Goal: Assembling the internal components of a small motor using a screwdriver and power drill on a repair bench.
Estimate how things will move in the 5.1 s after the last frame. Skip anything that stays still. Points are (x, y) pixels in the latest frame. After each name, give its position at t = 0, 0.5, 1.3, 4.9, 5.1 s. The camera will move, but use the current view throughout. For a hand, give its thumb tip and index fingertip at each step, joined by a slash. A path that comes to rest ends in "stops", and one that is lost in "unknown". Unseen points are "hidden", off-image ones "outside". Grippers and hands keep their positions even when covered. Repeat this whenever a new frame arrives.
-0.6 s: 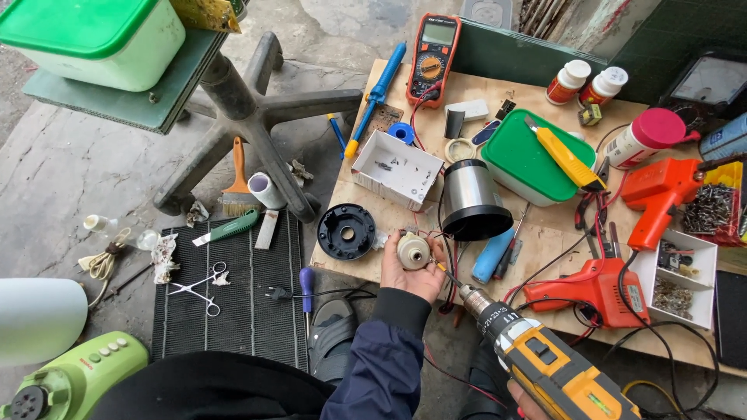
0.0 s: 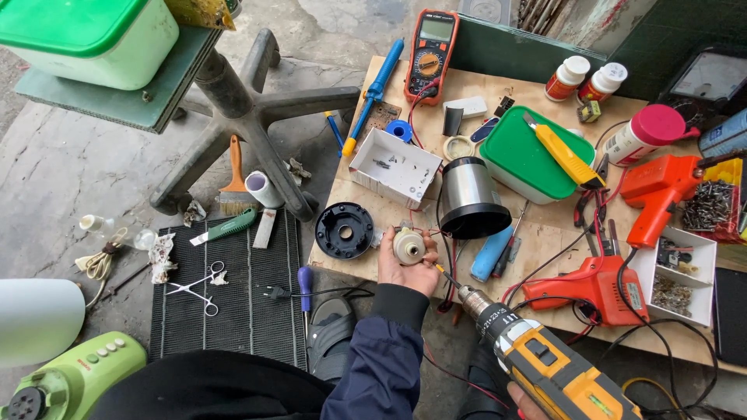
yellow and black cordless drill: hidden (559, 370) (546, 359) hidden hidden
left hand: (393, 222)/(412, 236) (390, 230)/(419, 236) (396, 230)/(422, 236) (382, 233)/(406, 242) (381, 232)/(407, 241)

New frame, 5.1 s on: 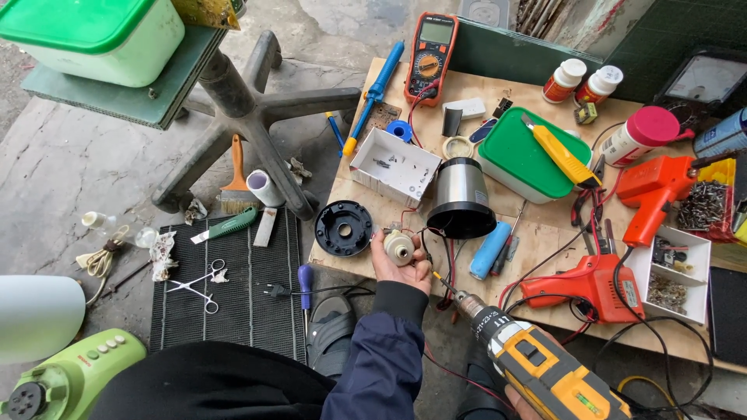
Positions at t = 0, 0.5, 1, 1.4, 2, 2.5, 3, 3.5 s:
yellow and black cordless drill: hidden hidden (531, 359) (528, 355) (530, 352) (530, 353) (493, 374) (508, 368)
small motor with gearbox and wires: (397, 243) (402, 240) (413, 239) (412, 240) (413, 240) (413, 241) (420, 243) (421, 242)
cream plastic gearbox cap: (399, 249) (406, 246) (417, 244) (419, 246) (420, 246) (420, 247) (424, 251) (426, 249)
left hand: (380, 229)/(406, 238) (385, 229)/(414, 237) (392, 228)/(429, 231) (392, 230)/(426, 233) (394, 228)/(427, 233) (394, 230)/(427, 233) (404, 229)/(435, 239) (407, 227)/(437, 240)

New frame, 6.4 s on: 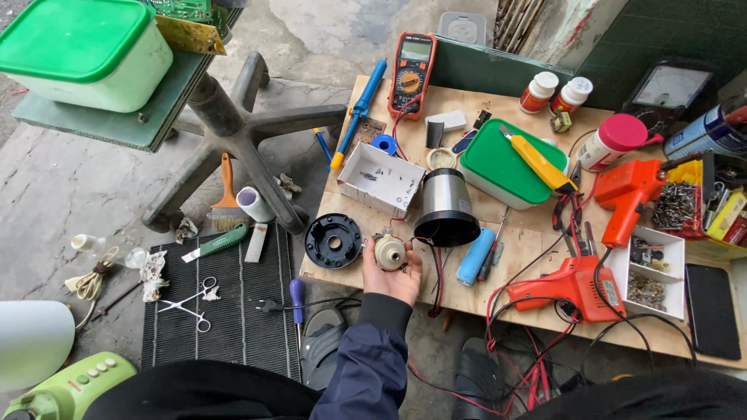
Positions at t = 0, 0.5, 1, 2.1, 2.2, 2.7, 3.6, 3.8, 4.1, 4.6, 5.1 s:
small motor with gearbox and wires: (386, 247) (384, 248) (382, 252) (383, 259) (384, 257) (386, 259) (387, 260) (387, 260) (389, 262) stops
cream plastic gearbox cap: (390, 253) (389, 256) (399, 258) (404, 267) (403, 267) (405, 266) (406, 267) (406, 268) (407, 268) (409, 270) (435, 270)
left hand: (370, 238)/(397, 244) (368, 237)/(397, 247) (378, 239)/(395, 247) (388, 257)/(407, 256) (386, 257)/(405, 256) (384, 257)/(411, 261) (383, 256)/(414, 257) (383, 256)/(416, 257) (381, 257)/(416, 257) (378, 257)/(413, 257) (372, 254)/(408, 255)

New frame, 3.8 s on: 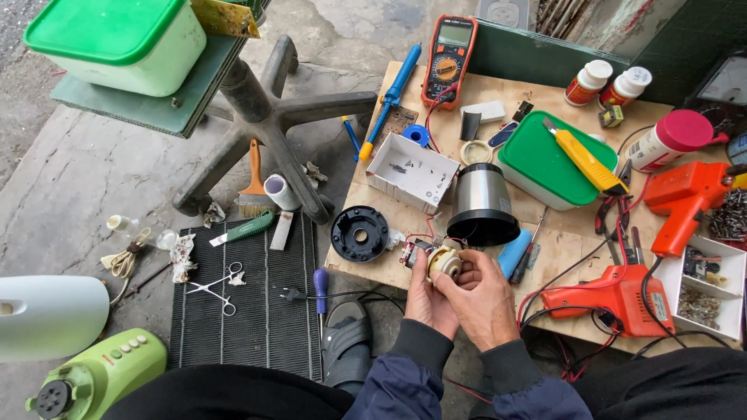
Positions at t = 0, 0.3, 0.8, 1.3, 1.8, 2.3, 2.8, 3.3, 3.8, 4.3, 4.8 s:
cream plastic gearbox cap: (445, 265) (447, 266) (450, 267) (477, 269) (499, 276) (495, 274) (493, 275) (493, 275) (485, 268) (479, 254) (478, 251)
left hand: (421, 251)/(454, 254) (419, 252)/(454, 254) (415, 252)/(451, 254) (411, 248)/(446, 251) (411, 247)/(454, 250) (410, 249)/(456, 251) (410, 249)/(455, 251) (412, 248)/(461, 252) (405, 249)/(456, 248) (403, 244)/(450, 238) (402, 239)/(447, 235)
right hand: (437, 275)/(456, 256) (439, 275)/(457, 257) (443, 277)/(459, 256) (486, 272)/(480, 250) (528, 276)/(499, 264) (521, 275)/(498, 262) (520, 275)/(495, 262) (519, 275)/(494, 262) (510, 267)/(487, 252) (502, 252)/(482, 239) (500, 248)/(479, 238)

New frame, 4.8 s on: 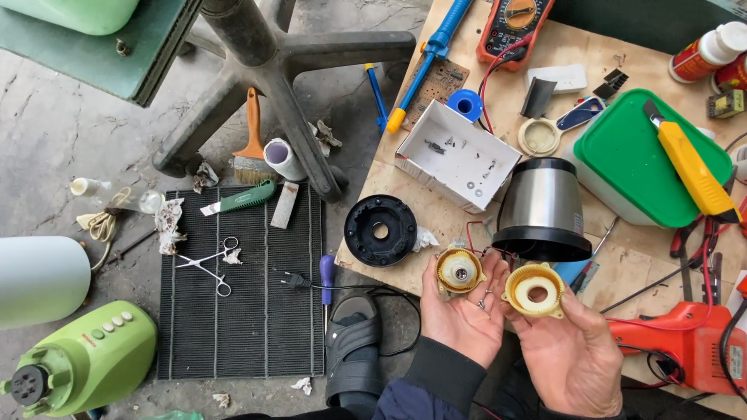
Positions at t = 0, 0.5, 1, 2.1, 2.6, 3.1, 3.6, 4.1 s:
small motor with gearbox and wires: (458, 270) (461, 265) (466, 261) (481, 302) (481, 315) stops
cream plastic gearbox cap: (536, 292) (535, 289) (537, 285) (552, 325) (544, 340) (550, 335) stops
left hand: (434, 255)/(493, 255) (433, 251)/(488, 255) (437, 245)/(490, 249) (464, 289)/(494, 287) (467, 306)/(496, 300) (465, 302)/(498, 296) (467, 300)/(496, 292) (463, 301)/(496, 290)
right hand: (571, 297)/(538, 271) (570, 292)/(538, 265) (572, 289)/(541, 266) (573, 338)/(565, 301) (544, 358)/(557, 313) (560, 350)/(561, 310) stops

